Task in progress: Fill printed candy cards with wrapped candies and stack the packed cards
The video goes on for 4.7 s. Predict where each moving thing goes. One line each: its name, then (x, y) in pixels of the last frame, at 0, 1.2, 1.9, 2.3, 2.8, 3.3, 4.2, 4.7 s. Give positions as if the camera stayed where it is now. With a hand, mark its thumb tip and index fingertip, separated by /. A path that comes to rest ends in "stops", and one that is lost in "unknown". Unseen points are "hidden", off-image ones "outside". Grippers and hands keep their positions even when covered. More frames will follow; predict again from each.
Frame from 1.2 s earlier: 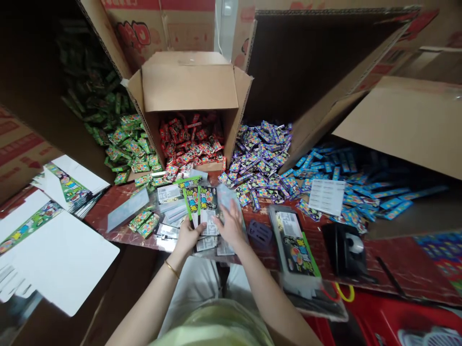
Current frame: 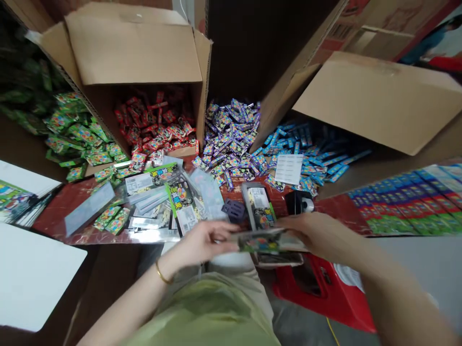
printed green-black candy card: (266, 241) (257, 214) stops
bunch of printed candy cards: (183, 205) (172, 197) (72, 181) (175, 201) (147, 246) (178, 252) (174, 241) hidden
printed green-black candy card: hidden hidden (178, 188) (178, 189) (178, 190) (178, 190) (178, 190) (186, 197)
left hand: (236, 240)/(237, 229) (178, 206)/(168, 198) (79, 200)/(84, 201) (180, 205)/(171, 204) (168, 227)/(169, 227) (159, 217)/(165, 217) (179, 231)/(178, 228) unknown
right hand: (267, 226)/(268, 209) (180, 204)/(189, 181) (179, 179)/(185, 181) (194, 194)/(192, 195) (201, 230)/(202, 235) (192, 235)/(198, 236) (187, 207)/(188, 197) (179, 199)/(191, 178)

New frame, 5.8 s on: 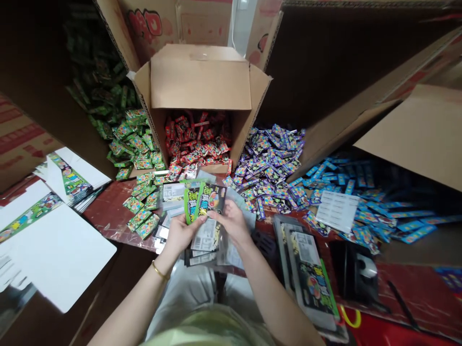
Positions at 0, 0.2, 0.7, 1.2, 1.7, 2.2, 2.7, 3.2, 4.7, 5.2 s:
bunch of printed candy cards: (199, 229) (197, 226) (192, 229) (189, 273) (198, 235) (188, 250) (204, 268) (193, 270) hidden (173, 285)
printed green-black candy card: (211, 213) (218, 219) (219, 240) (225, 247) (224, 250) (222, 270) hidden hidden hidden hidden
printed green-black candy card: hidden hidden hidden hidden hidden hidden hidden hidden (175, 212) (187, 269)
left hand: (207, 217)/(205, 216) (204, 217)/(201, 226) (204, 222)/(202, 225) (183, 213)/(195, 228) (193, 236)/(198, 236) (193, 222)/(197, 226) (198, 253)/(193, 223) (193, 254)/(189, 237) unknown
right hand: (210, 209)/(216, 203) (224, 215)/(228, 215) (223, 227)/(225, 221) (253, 262)/(238, 254) (242, 259)/(234, 262) (227, 239)/(224, 236) (218, 244)/(220, 235) (210, 243)/(206, 234) (182, 208)/(189, 206) (192, 245)/(191, 239)

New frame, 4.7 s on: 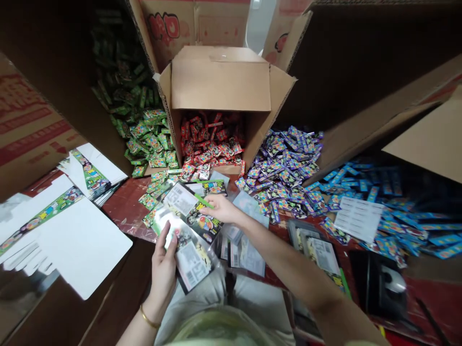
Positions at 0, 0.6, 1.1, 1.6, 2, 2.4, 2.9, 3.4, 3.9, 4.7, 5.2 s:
bunch of printed candy cards: hidden (192, 284) (190, 270) (193, 268) (194, 272) (202, 286) (209, 277) (210, 276) (206, 273) (196, 280) (201, 276)
printed green-black candy card: (191, 211) (204, 269) hidden hidden hidden hidden hidden hidden hidden hidden hidden
printed green-black candy card: (208, 188) (208, 188) (199, 188) (198, 197) (212, 232) (293, 306) stops
clear plastic sleeve: hidden hidden (196, 205) (196, 205) (196, 205) (199, 201) (200, 208) (202, 211) (205, 189) hidden hidden
clear plastic sleeve: hidden hidden hidden hidden hidden hidden hidden hidden hidden (204, 194) (218, 185)
right hand: (199, 208)/(204, 206) (209, 245)/(208, 239) (203, 189)/(202, 181) (208, 204)/(201, 186) (211, 208)/(212, 209) (206, 208)/(200, 187) (208, 209)/(207, 199) (209, 210)/(203, 195) (218, 189)/(223, 189) (216, 202)/(211, 184) (223, 186)/(226, 178)

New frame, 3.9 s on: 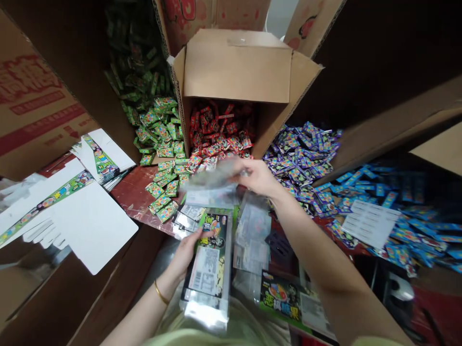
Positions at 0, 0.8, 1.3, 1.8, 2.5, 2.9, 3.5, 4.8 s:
bunch of printed candy cards: (209, 261) (199, 267) (204, 263) (202, 248) (242, 265) (241, 279) (251, 290) (312, 280)
printed green-black candy card: (292, 302) (292, 302) (292, 302) (292, 302) (308, 314) (310, 343) hidden hidden
clear plastic sleeve: hidden (211, 186) (225, 177) (205, 199) hidden hidden hidden hidden
left hand: (202, 227)/(213, 232) (204, 248)/(202, 237) (207, 244)/(206, 237) (189, 221)/(199, 225) (247, 262)/(235, 244) (233, 252)/(235, 253) (261, 291)/(249, 249) (323, 272)/(305, 262)
right hand: (227, 181)/(232, 182) (222, 195)/(218, 176) (230, 180)/(234, 172) (243, 188)/(235, 187) (313, 343)/(303, 343) (324, 321)/(306, 321) (266, 281)/(271, 263) (358, 300)/(398, 284)

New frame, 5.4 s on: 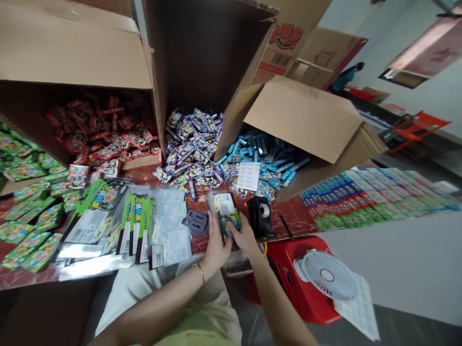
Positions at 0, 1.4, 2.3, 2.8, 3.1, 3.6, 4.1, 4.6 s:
bunch of small clear plastic bags: (172, 223) (156, 221) (144, 224) (146, 225) (160, 222) (164, 220) (165, 226) (163, 226)
left hand: (228, 234)/(213, 212) (176, 205)/(173, 207) (169, 226)/(157, 213) (166, 221)/(163, 212) (174, 221)/(175, 213) (176, 215)/(180, 213) unknown
right hand: (231, 221)/(236, 211) (160, 240)/(175, 218) (173, 220)/(173, 203) (164, 230)/(170, 208) (184, 215)/(184, 199) (181, 214)/(188, 201) (180, 206)/(177, 211) (177, 207)/(174, 210)

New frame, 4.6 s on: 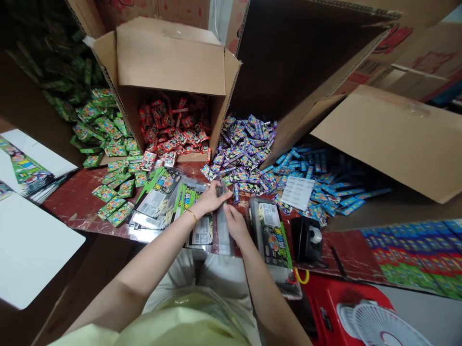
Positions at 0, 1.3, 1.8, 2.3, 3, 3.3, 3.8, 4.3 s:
fanned pile of sleeved candy cards: (191, 208) (249, 209) (211, 238) (212, 220) (213, 232) (219, 243) (220, 233) (216, 228)
left hand: (232, 193)/(222, 186) (210, 217)/(213, 210) (207, 265)/(206, 267) (205, 230)/(199, 216) (200, 221)/(195, 211) (201, 215)/(194, 205) (194, 222)/(199, 218) (219, 233)/(218, 228)
right hand: (225, 205)/(220, 207) (252, 223)/(252, 216) (217, 243)/(218, 234) (216, 223)/(220, 220) (221, 233)/(227, 222) (228, 247)/(228, 239) (227, 236)/(227, 231) (225, 232)/(228, 223)

